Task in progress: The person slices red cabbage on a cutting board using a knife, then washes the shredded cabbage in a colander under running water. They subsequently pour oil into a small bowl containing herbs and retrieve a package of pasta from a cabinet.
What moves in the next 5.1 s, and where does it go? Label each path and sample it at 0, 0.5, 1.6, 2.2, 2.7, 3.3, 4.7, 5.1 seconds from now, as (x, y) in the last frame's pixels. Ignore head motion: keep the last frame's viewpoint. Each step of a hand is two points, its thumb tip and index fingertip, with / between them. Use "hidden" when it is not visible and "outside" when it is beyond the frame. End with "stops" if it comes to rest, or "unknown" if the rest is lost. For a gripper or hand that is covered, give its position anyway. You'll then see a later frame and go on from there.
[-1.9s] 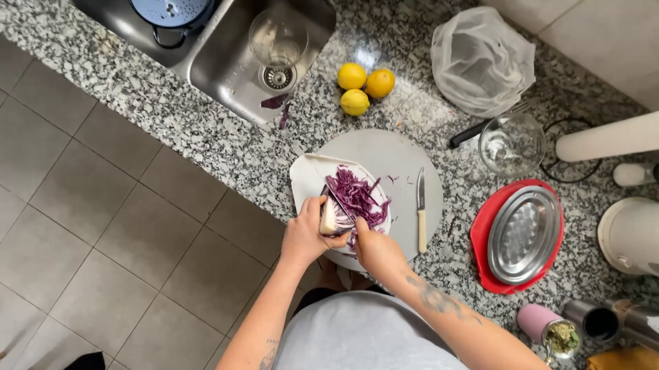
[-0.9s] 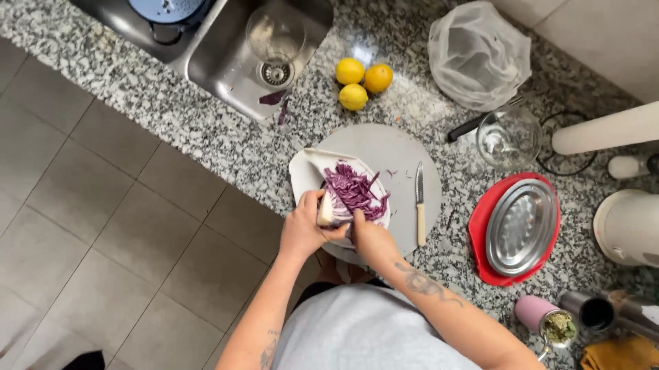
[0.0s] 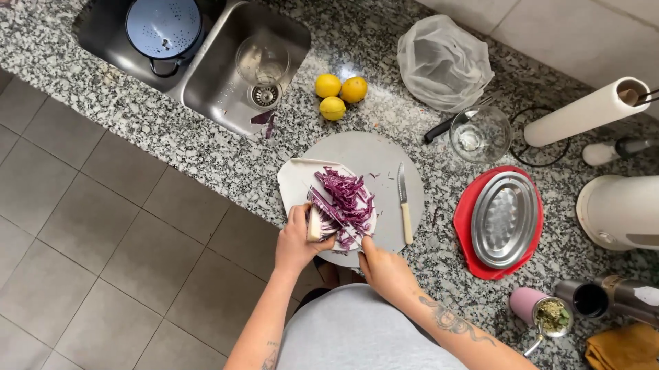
red cabbage wedge: (321, 221) (311, 201) (314, 210) (323, 226) (315, 211) (311, 195) (278, 201) (278, 201)
large black-handled knife: (346, 221) (334, 214) (342, 217) (347, 226) (351, 214) (341, 217) (358, 219) (371, 219)
left hand: (334, 239)/(311, 209) (334, 236)/(310, 207) (335, 235)/(310, 201) (327, 252)/(320, 204) (315, 234)/(317, 213) (316, 233)/(324, 208) (324, 201)/(318, 186) (322, 201)/(320, 200)
right hand: (363, 256)/(366, 256) (353, 246)/(353, 246) (362, 238)/(357, 230) (363, 254)/(366, 253) (366, 238)/(368, 240) (360, 243)/(359, 241) (376, 253)/(379, 254) (385, 256)/(390, 257)

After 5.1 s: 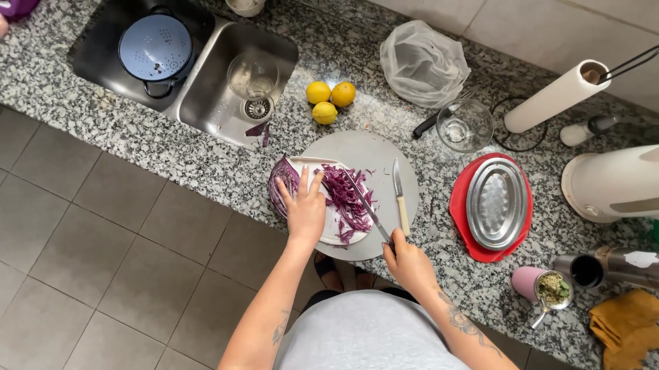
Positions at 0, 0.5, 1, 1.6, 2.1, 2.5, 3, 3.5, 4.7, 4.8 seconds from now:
red cabbage wedge: (281, 186) (281, 186) (281, 186) (281, 186) (292, 186) (334, 218) (324, 212) (313, 201) (316, 206) (317, 209)
large black-handled knife: (371, 213) (377, 215) (371, 210) (371, 205) (354, 206) (343, 220) (345, 221) (338, 219) (343, 207) (339, 208)
red cabbage leaf scraps: hidden hidden (286, 163) (231, 94) stops
left hand: (322, 199)/(319, 199) (324, 194)/(325, 192) (300, 190)/(296, 187) (268, 137)/(238, 92) (306, 213)/(300, 191) (344, 234)/(322, 208) (335, 231)/(311, 216) stops
right hand: (387, 246)/(392, 247) (390, 248)/(395, 249) (382, 241)/(387, 244) (384, 241)/(393, 244) (374, 240)/(380, 241) (366, 245)/(368, 243) (363, 245)/(365, 247) (354, 240)/(353, 240) (354, 226)/(356, 220) (358, 235)/(361, 227)

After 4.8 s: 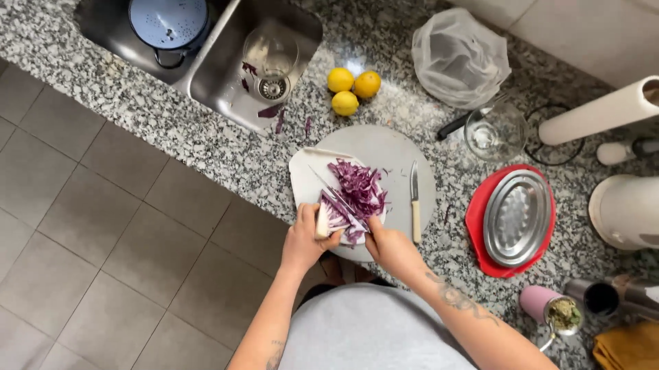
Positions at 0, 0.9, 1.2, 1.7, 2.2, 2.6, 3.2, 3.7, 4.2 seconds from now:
large black-handled knife: (350, 209) (342, 213) (342, 211) (351, 218) (344, 213) (347, 209) (353, 207) (346, 207) (339, 202)
left hand: (340, 231)/(319, 211) (347, 233)/(321, 211) (348, 233)/(321, 210) (347, 233)/(321, 210) (343, 234)/(319, 211) (341, 236)/(319, 212) (338, 220)/(316, 200) stops
right hand: (367, 238)/(372, 230) (356, 235)/(356, 233) (354, 237)/(354, 228) (370, 252)/(366, 239) (361, 236)/(360, 228) (368, 233)/(367, 225) (371, 235)/(374, 234) (367, 237)/(368, 238) (361, 231)/(360, 231)

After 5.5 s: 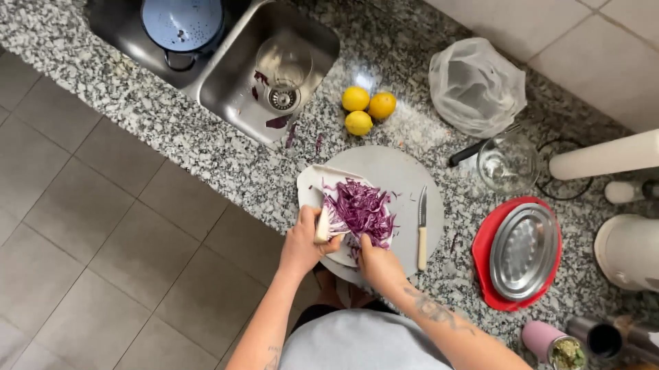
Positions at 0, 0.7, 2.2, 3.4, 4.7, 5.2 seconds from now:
red cabbage wedge: (329, 223) (327, 224) (331, 223) (328, 218) (382, 30) (382, 49)
large black-handled knife: (350, 228) (358, 233) (342, 216) (354, 226) (344, 235) (344, 245)
left hand: (343, 239)/(319, 216) (341, 237)/(318, 216) (346, 241)/(321, 216) (341, 238)/(319, 213) (383, 47)/(387, 11) (364, 73)/(377, 44)
right hand: (364, 256)/(364, 246) (375, 260)/(379, 262) (355, 240)/(355, 238) (364, 251)/(365, 234) (352, 271)/(361, 255) (345, 285)/(357, 270)

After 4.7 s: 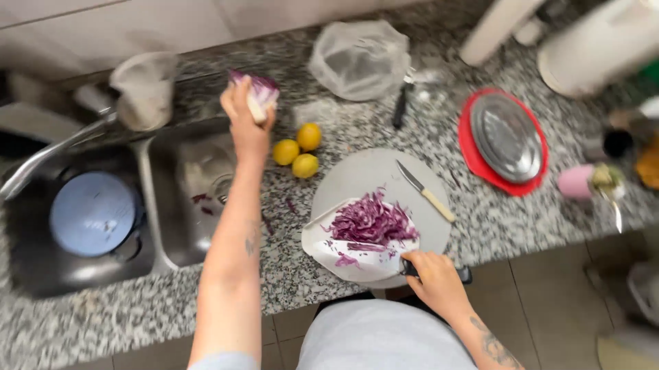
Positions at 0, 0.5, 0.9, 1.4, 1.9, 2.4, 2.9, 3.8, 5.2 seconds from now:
red cabbage wedge: (256, 95) (271, 105) stops
large black-handled knife: (379, 262) (387, 270) (403, 285) (485, 251) (477, 219) stops
white cutting board: (360, 241) (360, 241) (360, 241) (360, 241) (360, 241) (360, 241) (360, 241) (357, 240) (250, 274)
shredded red cabbage: (371, 221) (371, 221) (371, 221) (384, 230) (379, 231) (372, 235) (372, 235) (369, 233) (236, 276)
left hand: (270, 106)/(247, 81) (275, 135)/(264, 107) (414, 310)/(409, 265) (381, 248)/(370, 215) (383, 211)/(380, 210) (375, 229)/(379, 223) (402, 255)/(405, 228) (318, 216)/(319, 206) (176, 316)/(186, 304)
right hand: (409, 277)/(403, 258) (414, 292)/(412, 273) (407, 295)/(419, 284) (504, 287)/(519, 276) (454, 237)/(457, 227) (395, 244)/(381, 222) (421, 262)/(423, 239) (404, 274)/(407, 272) (345, 250)/(337, 247)

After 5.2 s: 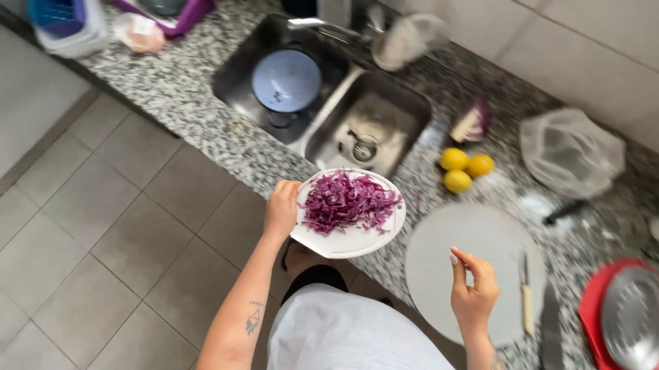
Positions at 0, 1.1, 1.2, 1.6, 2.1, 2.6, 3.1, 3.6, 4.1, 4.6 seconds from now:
white cutting board: (347, 213) (251, 71) (256, 77) (262, 71) (238, 66) (225, 78) (196, 97) (188, 88) stops
shredded red cabbage: (348, 202) (256, 59) (263, 67) (280, 43) (289, 73) stops
left hand: (296, 187)/(302, 187) (231, 23)/(230, 32) (243, 33)/(239, 39) (253, 28)/(245, 32) (219, 13)/(215, 21) (191, 26)/(195, 37) (156, 69)/(149, 56) (268, 94)/(270, 94) (270, 103)/(262, 101) (267, 111)/(266, 103)
right hand: (457, 260)/(454, 253) (289, 106)/(287, 99) (274, 97)/(272, 92) (234, 28)/(243, 21) (283, 79)/(286, 65) (241, 59)/(250, 47) (308, 81)/(312, 73) (376, 22)/(372, 4) stops

